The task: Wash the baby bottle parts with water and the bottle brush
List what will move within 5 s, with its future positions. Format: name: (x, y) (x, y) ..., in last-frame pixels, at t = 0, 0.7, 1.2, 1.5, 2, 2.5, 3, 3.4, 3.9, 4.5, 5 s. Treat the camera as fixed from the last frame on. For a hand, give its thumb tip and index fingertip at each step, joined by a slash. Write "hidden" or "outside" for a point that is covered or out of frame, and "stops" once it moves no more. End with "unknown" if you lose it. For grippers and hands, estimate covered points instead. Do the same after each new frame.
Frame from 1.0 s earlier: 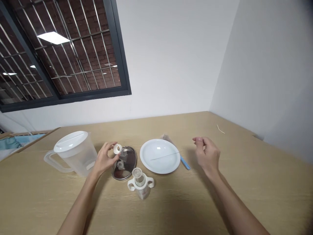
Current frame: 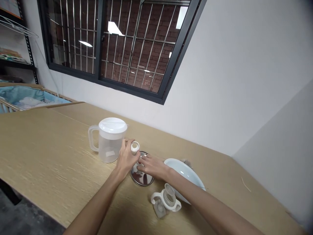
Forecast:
white bottle collar ring: (135, 147) (137, 149) (149, 159) (151, 160) (153, 160) (154, 161) (153, 160) (153, 161) (153, 160) (152, 159) (153, 162)
clear silicone nipple: (144, 165) (149, 159) (156, 158) (153, 160) (153, 161) (154, 160) (153, 159) (154, 161) (153, 159) (152, 159) (153, 162)
left hand: (136, 151)/(135, 141) (138, 153)/(138, 143) (151, 165)/(150, 151) (152, 167)/(151, 152) (153, 166)/(153, 154) (153, 166)/(154, 156) (153, 165)/(153, 155) (154, 166)/(154, 156) (153, 164)/(154, 155) (152, 163)/(152, 154) (152, 166)/(153, 157)
right hand: (142, 168)/(139, 168) (152, 163)/(148, 157) (156, 163)/(157, 154) (154, 166)/(155, 157) (159, 163)/(157, 159) (159, 164)/(158, 159) (158, 162)/(157, 157) (158, 162)/(157, 160) (158, 163)/(156, 158) (157, 162)/(155, 156) (156, 166)/(156, 160)

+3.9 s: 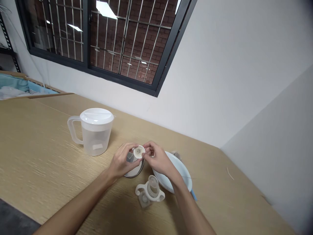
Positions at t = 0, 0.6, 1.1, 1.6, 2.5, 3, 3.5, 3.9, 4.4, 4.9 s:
right hand: (144, 155)/(143, 150) (143, 154)/(142, 148) (142, 158)/(142, 152) (140, 155)/(143, 152) (152, 144)/(151, 140) (140, 150)/(141, 148) (140, 151)/(141, 149) (142, 154)/(142, 147) (142, 155)/(143, 147) (141, 156)/(142, 147)

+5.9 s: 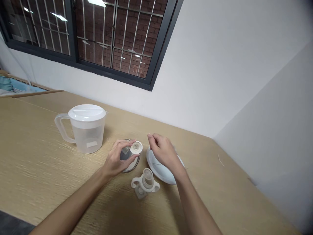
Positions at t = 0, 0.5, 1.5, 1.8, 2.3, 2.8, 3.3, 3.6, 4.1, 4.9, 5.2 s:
white bottle collar ring: (136, 148) (135, 142) (136, 145) (135, 144) (137, 148) (151, 170) (150, 178) (150, 179) (149, 182) stops
clear silicone nipple: (136, 147) (138, 147) (139, 141) (138, 141) (142, 145) (153, 166) (152, 174) (151, 176) (151, 180) stops
left hand: (135, 154)/(134, 145) (133, 146)/(131, 134) (133, 144)/(138, 143) (131, 141)/(137, 144) (134, 146)/(139, 144) (148, 200)/(151, 159) (150, 198)/(153, 163) (148, 197)/(152, 162) (148, 198)/(151, 169) (147, 198)/(146, 181) (147, 197)/(144, 179)
right hand: (149, 135)/(154, 148) (150, 141)/(148, 133) (141, 153)/(141, 137) (148, 143)/(146, 132) (138, 155)/(139, 136) (151, 177)/(148, 156) (154, 188)/(145, 168) (155, 189)/(142, 172) (155, 187)/(142, 186) (155, 186)/(141, 184) (148, 191)/(145, 183)

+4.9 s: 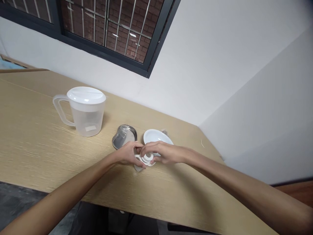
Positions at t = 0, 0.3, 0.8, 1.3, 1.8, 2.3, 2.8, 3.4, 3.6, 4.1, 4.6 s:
white bottle collar ring: (148, 157) (148, 157) (146, 159) (146, 159) (146, 158) (144, 159) (146, 159) (146, 157) (144, 156) (150, 148) (148, 156)
clear silicone nipple: (149, 155) (149, 154) hidden hidden hidden hidden hidden hidden hidden (152, 143) (150, 152)
left hand: (146, 168)/(145, 157) (146, 168)/(143, 155) (145, 168)/(146, 153) (145, 168)/(146, 149) (145, 167)/(147, 147) (145, 168)/(146, 147) (143, 167)/(145, 147) (145, 166)/(148, 147) (145, 166)/(147, 149) (150, 162)/(149, 145) (147, 174)/(150, 147)
right hand: (153, 160)/(142, 158) (147, 163)/(145, 158) (136, 149)/(150, 153) (141, 157)/(144, 155) (148, 165)/(142, 153) (151, 160)/(143, 164) (139, 157)/(145, 156) (148, 163)/(141, 153) (142, 160)/(145, 154) (149, 136)/(155, 148) (135, 125)/(136, 122)

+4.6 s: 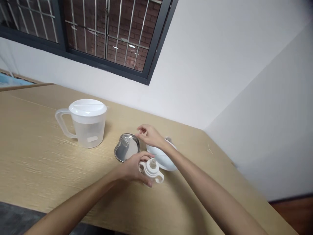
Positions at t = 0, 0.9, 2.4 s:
clear plastic bottle cap: (126, 141) (148, 129) (154, 161)
left hand: (152, 189)/(154, 157) (150, 183)/(150, 155) (151, 170)/(153, 156)
right hand: (137, 134)/(138, 131) (148, 131)/(149, 124) (156, 165)/(155, 153)

